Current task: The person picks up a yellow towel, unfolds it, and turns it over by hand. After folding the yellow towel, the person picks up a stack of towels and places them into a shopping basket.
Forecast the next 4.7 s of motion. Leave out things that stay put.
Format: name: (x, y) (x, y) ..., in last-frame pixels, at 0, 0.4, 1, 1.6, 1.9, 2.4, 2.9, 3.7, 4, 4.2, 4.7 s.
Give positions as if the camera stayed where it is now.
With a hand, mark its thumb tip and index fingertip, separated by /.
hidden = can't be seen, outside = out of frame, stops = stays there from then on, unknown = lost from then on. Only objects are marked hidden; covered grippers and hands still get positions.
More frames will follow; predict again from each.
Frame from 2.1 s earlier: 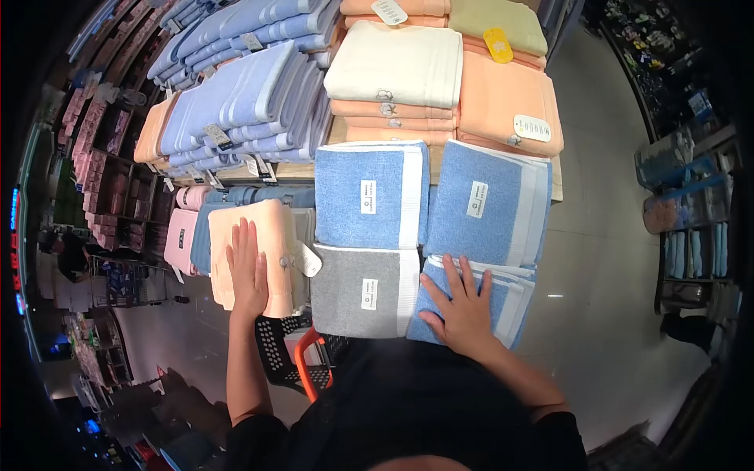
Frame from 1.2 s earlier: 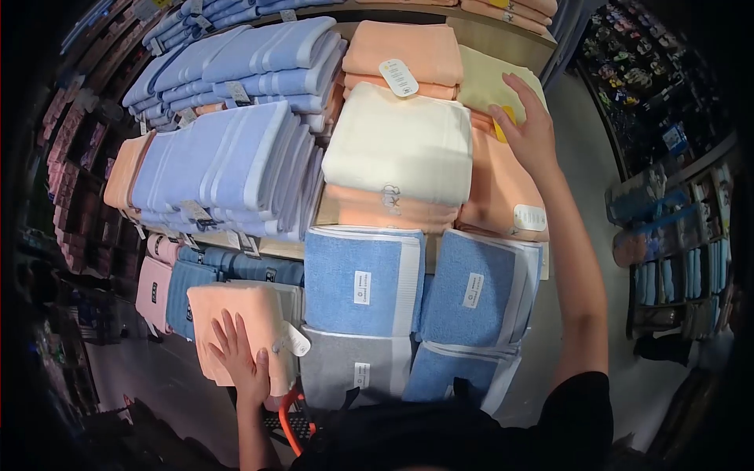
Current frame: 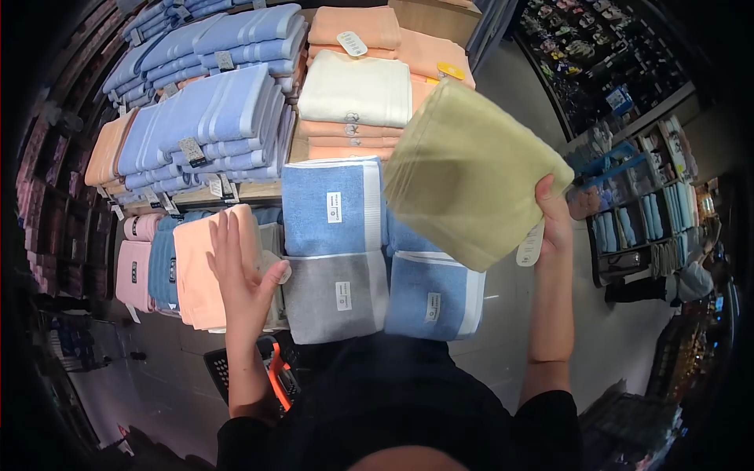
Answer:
yellow towel: (474, 174) (420, 277) (386, 297) (387, 276) (369, 255) (373, 281) (366, 279) (381, 277) (399, 266) (392, 263) (397, 257)
left hand: (288, 263)/(235, 216) (419, 339)/(394, 233) (388, 316)/(377, 295) (386, 297)/(374, 292) (359, 287)/(344, 260) (375, 295)/(359, 279) (338, 291)/(330, 240) (308, 275)/(312, 247) (276, 214)/(280, 198) (332, 237)/(337, 208) (382, 264)/(378, 228)
right hand: (549, 175)/(519, 155) (407, 329)/(440, 266) (336, 339)/(370, 300) (351, 302)/(369, 294) (370, 320)/(373, 225) (333, 320)/(357, 275) (406, 303)/(398, 248) (436, 279)/(441, 245) (516, 238)/(518, 213) (447, 248)/(466, 216) (383, 262)/(402, 225)

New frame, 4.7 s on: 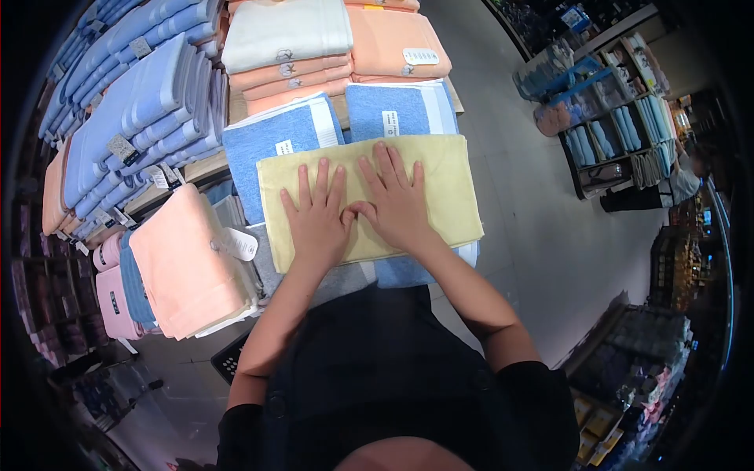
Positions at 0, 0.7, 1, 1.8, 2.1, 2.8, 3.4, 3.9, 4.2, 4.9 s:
yellow towel: (370, 198) (370, 203) (372, 200) (366, 202) (370, 208) (390, 233) (365, 251) (366, 255) (380, 215) (480, 88)
left hand: (353, 208)/(339, 168) (356, 236)/(335, 196) (362, 205)/(359, 166) (292, 252)/(300, 236) (263, 182)/(272, 183) (364, 237)/(370, 220) (396, 252)/(383, 193) (405, 262)/(401, 222) (346, 219)/(335, 184) (131, 87)/outside
right hand: (355, 205)/(366, 158) (394, 219)/(423, 181) (367, 192)/(370, 155) (456, 240)/(450, 216) (475, 203)/(467, 187) (454, 185)/(448, 165) (342, 255)/(340, 239) (441, 241)/(391, 226) (383, 209)/(421, 128) (473, 25)/outside

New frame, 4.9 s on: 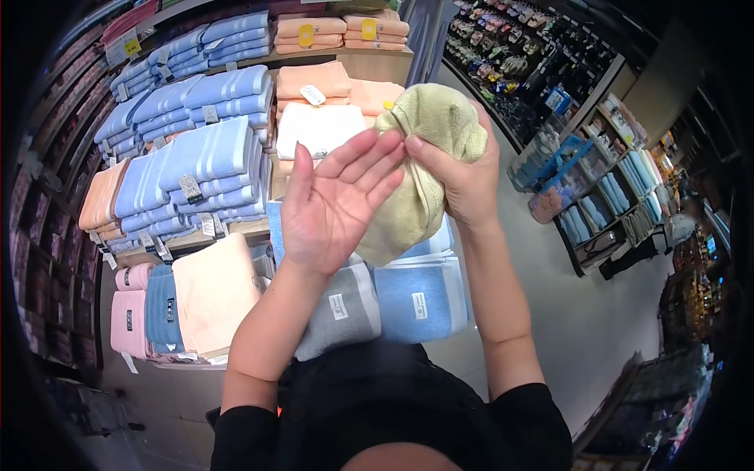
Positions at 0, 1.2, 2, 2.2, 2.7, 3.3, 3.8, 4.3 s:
yellow towel: (421, 165) (403, 218) (413, 245) (410, 247) (356, 235) (356, 249) (350, 222) (368, 165)
left hand: (288, 143)/(370, 125) (345, 233)/(385, 221) (418, 292)/(417, 289) (414, 292)/(413, 286) (345, 228)/(360, 218) (304, 234)/(336, 225) (369, 246)/(343, 204) (241, 112)/(268, 105)
right hand: (408, 145)/(436, 93) (403, 250)/(431, 233) (427, 191)/(416, 179) (420, 197)/(411, 188) (391, 253)/(402, 216) (412, 203)/(386, 209) (378, 250)/(366, 228) (533, 98)/(513, 96)

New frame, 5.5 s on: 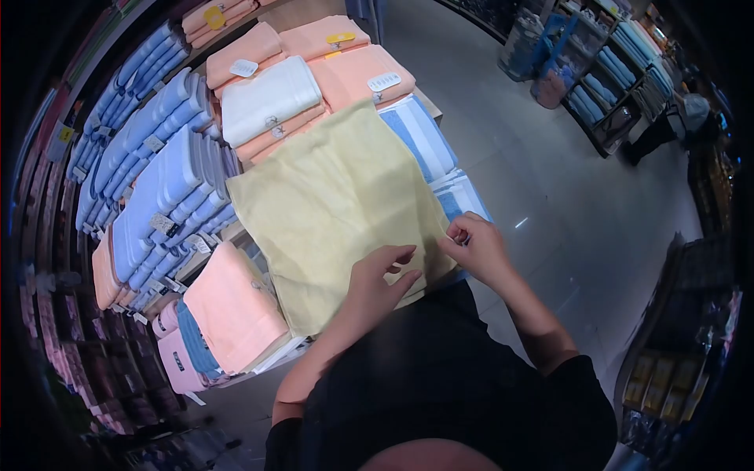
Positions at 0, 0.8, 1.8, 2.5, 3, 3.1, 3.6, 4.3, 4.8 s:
yellow towel: (339, 212) (321, 241) (301, 260) (325, 253) (302, 256) (304, 255) (308, 276) (300, 249) (280, 245)
left hand: (416, 273)/(414, 245) (222, 248)/(238, 248) (125, 286)/(131, 273) (233, 211)/(232, 215) (170, 265)/(175, 269) (167, 274)/(174, 278) (308, 221)/(280, 165) (208, 207)/(218, 212) (132, 237)/(145, 235)
right hand: (442, 244)/(454, 238) (327, 235)/(334, 227) (384, 183)/(385, 176) (363, 212)/(366, 201) (420, 208)/(419, 192) (435, 199)/(433, 185) (312, 262)/(300, 211) (336, 221)/(345, 215) (402, 188)/(407, 183)

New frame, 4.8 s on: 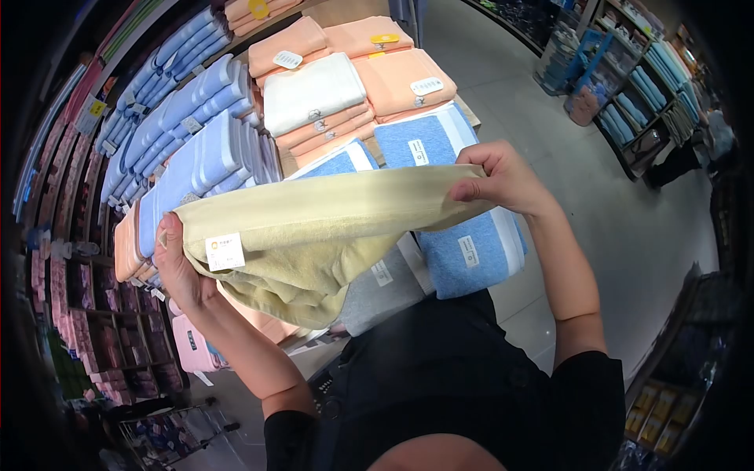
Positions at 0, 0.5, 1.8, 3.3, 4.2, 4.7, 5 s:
yellow towel: (324, 235) (363, 260) (385, 257) (396, 219) (366, 232) (366, 236) (430, 228)
left hand: (167, 214)/(181, 213) (384, 206)/(357, 159) (367, 196)/(368, 198) (382, 224)/(380, 204) (304, 190)/(312, 172) (349, 204)/(389, 193) (382, 244)/(378, 229)
right hand: (447, 193)/(452, 188) (361, 219)/(364, 206) (375, 208)/(373, 186) (386, 113)/(399, 97) (377, 159)/(378, 152) (397, 210)/(383, 194) (495, 160)/(489, 158)

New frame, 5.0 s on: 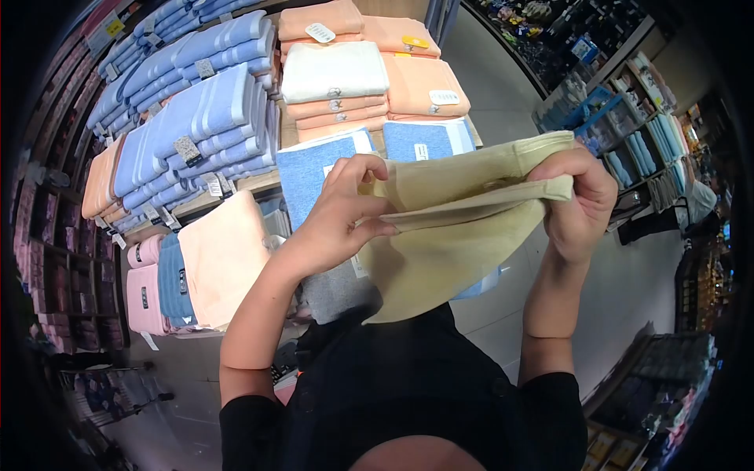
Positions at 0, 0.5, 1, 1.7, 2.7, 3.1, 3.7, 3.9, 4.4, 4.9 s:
yellow towel: (454, 224) (458, 134) (403, 43) (440, 99) (385, 182) (402, 211) (401, 214) (400, 215) (403, 215) (416, 202)
left hand: (389, 232)/(388, 218) (289, 137)/(266, 118) (145, 61)/(131, 58) (146, 133)/(135, 118) (318, 326)/(326, 318) (415, 243)/(426, 213) (362, 194)/(345, 165) (340, 185)/(313, 165) (327, 163)/(320, 166) (328, 137)/(332, 118)
right hand: (541, 176)/(534, 173) (645, 64)/(629, 53) (628, 48)/(608, 38) (599, 80)/(596, 66) (526, 76)/(530, 66) (497, 174)/(501, 158) (431, 222)/(458, 193) (465, 233)/(489, 217) (484, 218)/(501, 203) (517, 208)/(518, 183)

